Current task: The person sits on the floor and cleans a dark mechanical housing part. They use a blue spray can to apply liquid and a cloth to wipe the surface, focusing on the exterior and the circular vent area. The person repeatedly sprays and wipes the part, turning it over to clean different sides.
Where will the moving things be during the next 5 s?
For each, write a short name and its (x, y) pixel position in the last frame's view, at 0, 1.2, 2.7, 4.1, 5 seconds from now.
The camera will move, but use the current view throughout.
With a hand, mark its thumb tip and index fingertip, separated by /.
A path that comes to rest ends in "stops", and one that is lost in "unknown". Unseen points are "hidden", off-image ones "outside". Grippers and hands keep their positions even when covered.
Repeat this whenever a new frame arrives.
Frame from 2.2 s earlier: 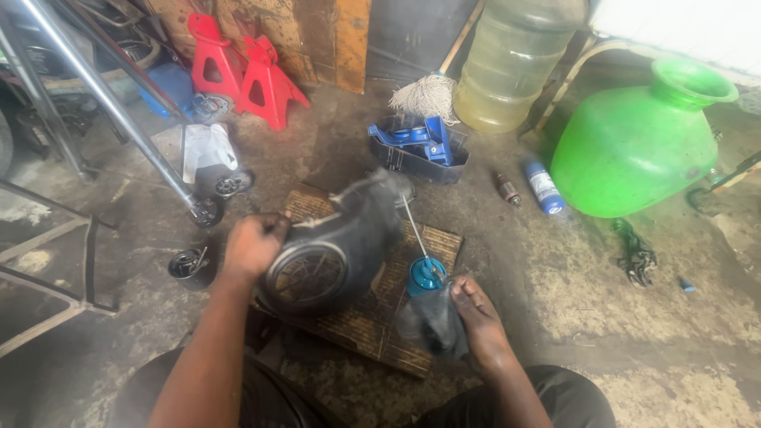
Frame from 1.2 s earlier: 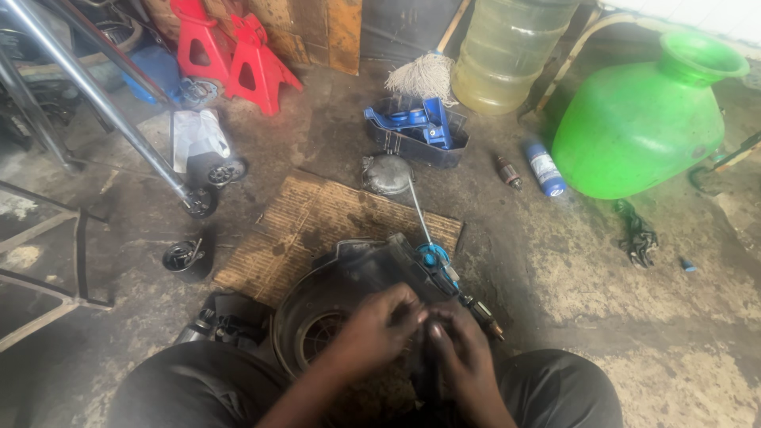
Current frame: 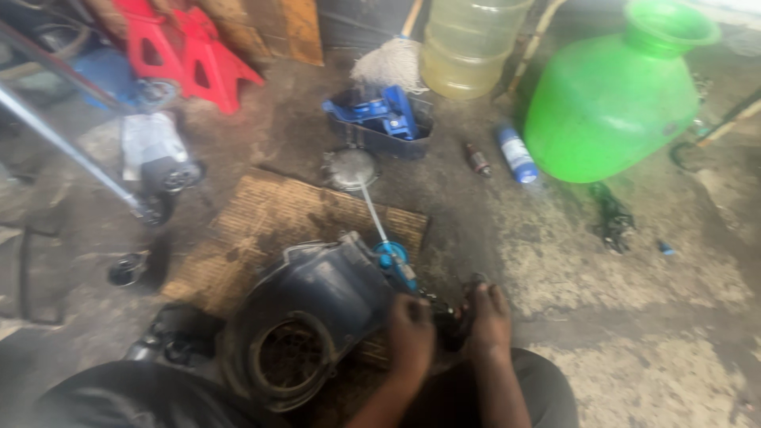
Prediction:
dark grey cloth: (457, 326) (465, 324) (411, 268) (404, 283) (406, 286)
blue oil can with long spout: (394, 260) (394, 260) (289, 271) (293, 256) (293, 257)
left hand: (424, 298)/(420, 305) (415, 270)/(409, 276) (245, 247)/(252, 250) (268, 235)/(268, 261) (265, 238)/(260, 269)
right hand: (480, 283)/(471, 283) (497, 281)/(491, 278) (416, 232)/(411, 223) stops

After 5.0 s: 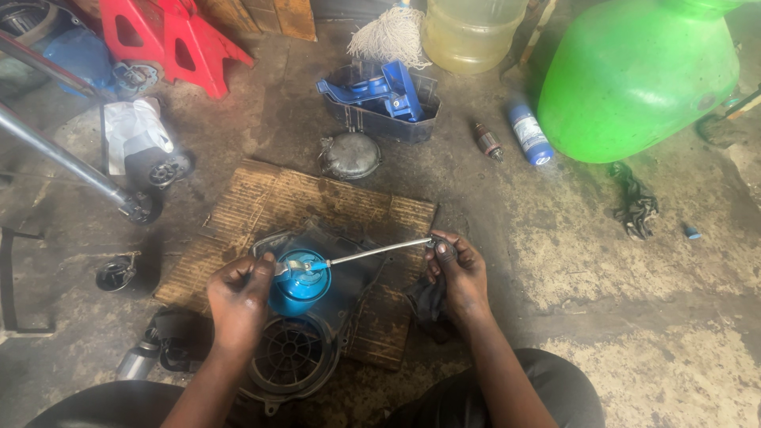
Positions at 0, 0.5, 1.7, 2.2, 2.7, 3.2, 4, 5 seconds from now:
dark housing cover with round vent: (307, 323) (307, 323) (307, 323) (310, 299) (273, 311) (273, 308) (256, 296) (251, 302)
dark grey cloth: (428, 300) (428, 299) (455, 280) (478, 297) (470, 297) (394, 329) (342, 294) (328, 302)
blue oil can with long spout: (301, 279) (299, 276) (394, 222) stops
left hand: (268, 257)/(264, 294) (266, 254)/(264, 288) (326, 205)/(309, 195) (252, 270)/(252, 254) (257, 356)/(294, 294) (277, 265)/(260, 241) (274, 272)/(256, 237) (274, 274)/(259, 243)
right hand: (438, 245)/(430, 234) (438, 243)/(431, 231) (477, 225)/(476, 221) (503, 255)/(502, 253) (484, 250)/(485, 244) (385, 299)/(382, 287) (313, 254)/(307, 244) (305, 263)/(289, 253)

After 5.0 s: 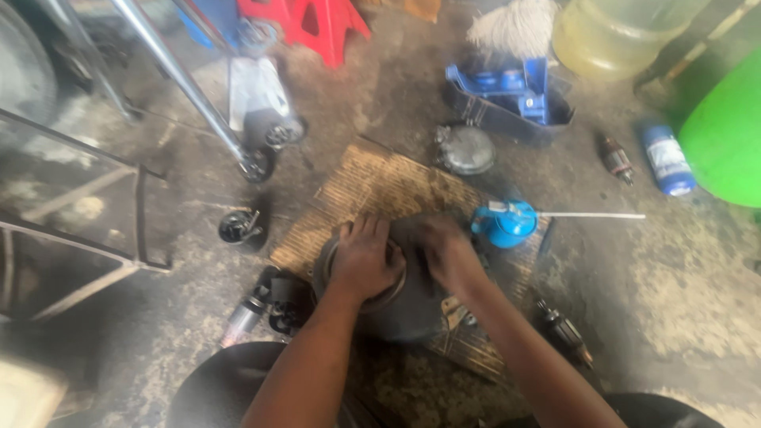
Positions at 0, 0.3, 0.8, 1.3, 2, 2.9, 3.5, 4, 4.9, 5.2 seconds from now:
dark housing cover with round vent: (398, 279) (407, 273) (407, 269) (405, 279) (405, 276) (409, 264) (406, 267) (407, 269) (407, 268) (412, 273)
dark grey cloth: (452, 291) hidden hidden hidden (476, 310) (477, 299) (477, 293) (458, 269) hidden hidden
right hand: (431, 247)/(417, 234) (436, 294)/(424, 280) (437, 318)/(424, 306) (450, 295)/(434, 287) (442, 241)/(438, 233) (459, 285)/(445, 280) (451, 229)/(451, 226) (450, 231)/(444, 221) (447, 235)/(448, 229) (454, 270)/(452, 266)

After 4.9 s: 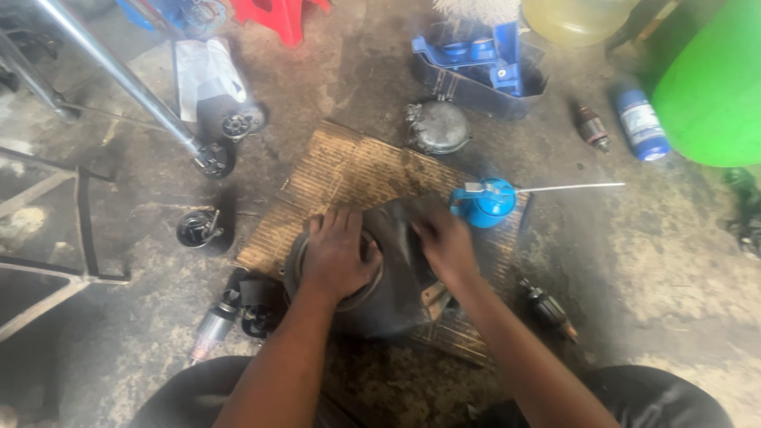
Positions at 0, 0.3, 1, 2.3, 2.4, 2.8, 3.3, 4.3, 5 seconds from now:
dark grey cloth: hidden hidden (464, 316) (454, 280) (451, 283) (467, 309) hidden hidden hidden
right hand: (419, 226)/(420, 220) (428, 262)/(426, 259) (453, 259)/(442, 250) (422, 211)/(419, 202) (423, 219)/(419, 210) (429, 253)/(425, 246) (415, 295)/(407, 287) (414, 293)/(412, 283) (406, 314)/(396, 302)

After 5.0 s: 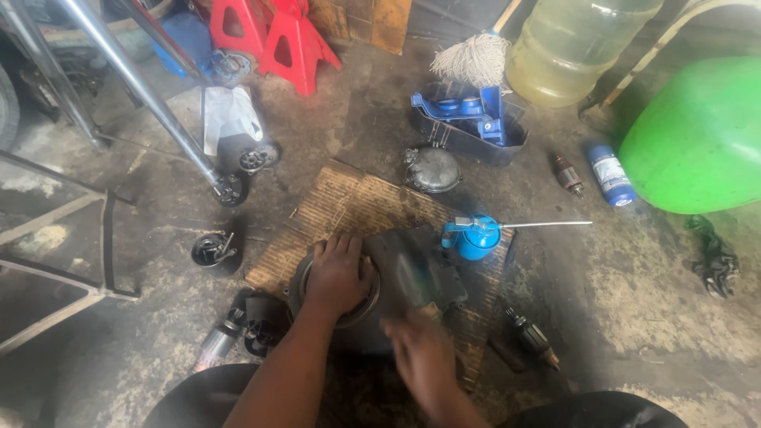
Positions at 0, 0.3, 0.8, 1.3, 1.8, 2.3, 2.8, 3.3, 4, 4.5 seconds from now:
dark housing cover with round vent: (376, 290) (377, 292) (381, 298) (397, 298) (390, 297) (382, 295) (382, 286) (371, 298) stops
dark grey cloth: hidden hidden hidden hidden hidden hidden hidden (391, 312) (409, 334) (403, 354)
motor armature with copper end: (534, 339) (534, 339) (534, 339) (556, 340) (556, 318) hidden hidden hidden hidden hidden
left hand: (368, 263)/(359, 239) (370, 264)/(359, 239) (506, 347)/(549, 339) (542, 342)/(549, 324) (548, 334)/(544, 324) (727, 421)/(714, 421) (348, 243)/(334, 229) (342, 253)/(329, 248) stops
right hand: (396, 333)/(387, 322) (393, 311)/(392, 304) (389, 346)/(385, 335) (397, 343)/(395, 335) (390, 348)/(388, 341) (386, 348)/(385, 340) (395, 322)/(389, 311) (370, 254)/(366, 246) (390, 253)/(390, 244) (403, 339)/(396, 333)

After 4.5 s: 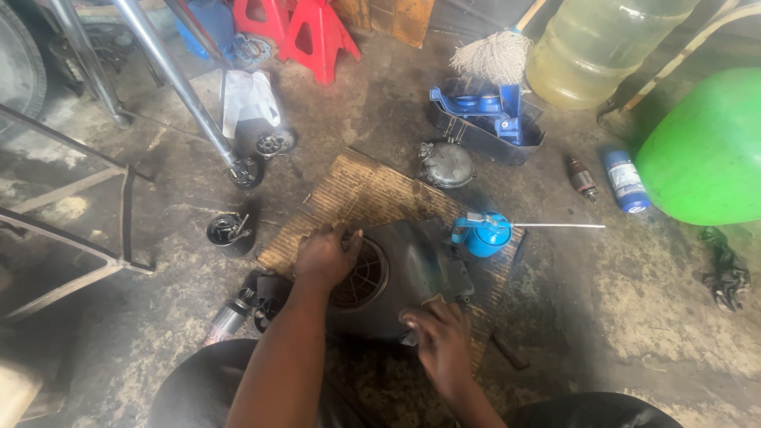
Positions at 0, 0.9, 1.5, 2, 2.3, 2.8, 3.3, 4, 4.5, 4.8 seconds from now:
dark grey cloth: (411, 335) (456, 314) (453, 272) (455, 289) (452, 323) (452, 335) (449, 333) (445, 344) stops
right hand: (412, 322)/(406, 315) (409, 335)/(407, 328) (452, 285)/(450, 279) (460, 287)/(460, 273) (454, 307)/(453, 296) (453, 317)/(454, 308) (453, 299)/(451, 291) stops

